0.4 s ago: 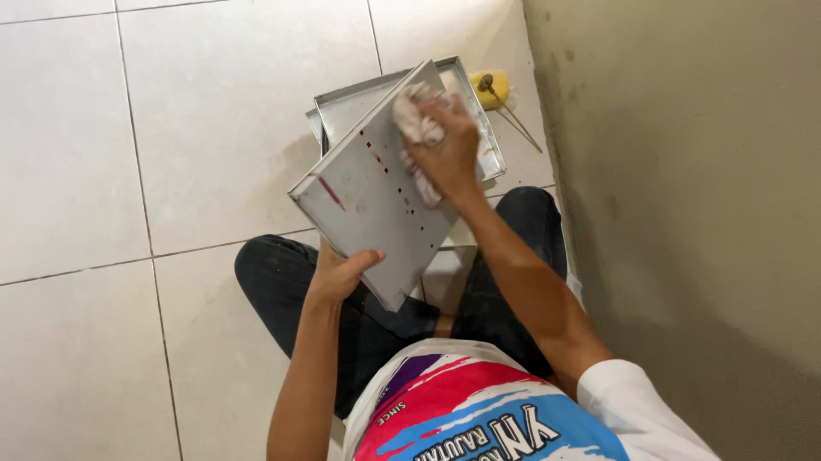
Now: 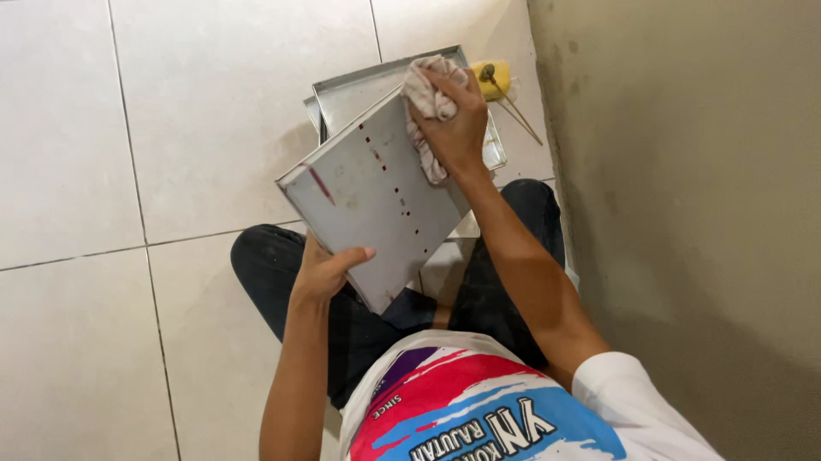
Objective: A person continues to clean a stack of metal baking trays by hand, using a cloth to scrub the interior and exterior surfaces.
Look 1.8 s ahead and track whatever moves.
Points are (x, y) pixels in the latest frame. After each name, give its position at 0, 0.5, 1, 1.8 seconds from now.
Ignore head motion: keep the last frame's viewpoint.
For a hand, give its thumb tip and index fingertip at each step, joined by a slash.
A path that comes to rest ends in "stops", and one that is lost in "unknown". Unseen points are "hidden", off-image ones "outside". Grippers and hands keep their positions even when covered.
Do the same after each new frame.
metal baking tray with red spots: (373, 192) (369, 194) (367, 169) (338, 142)
white patterned cloth: (428, 101) (443, 93) (385, 125) (399, 144)
left hand: (371, 246)/(355, 203) (360, 259)/(341, 209) (287, 208)/(314, 176) (270, 187)/(295, 152)
right hand: (405, 100)/(422, 67) (424, 91)/(442, 73) (366, 138)/(384, 109) (383, 157)/(398, 132)

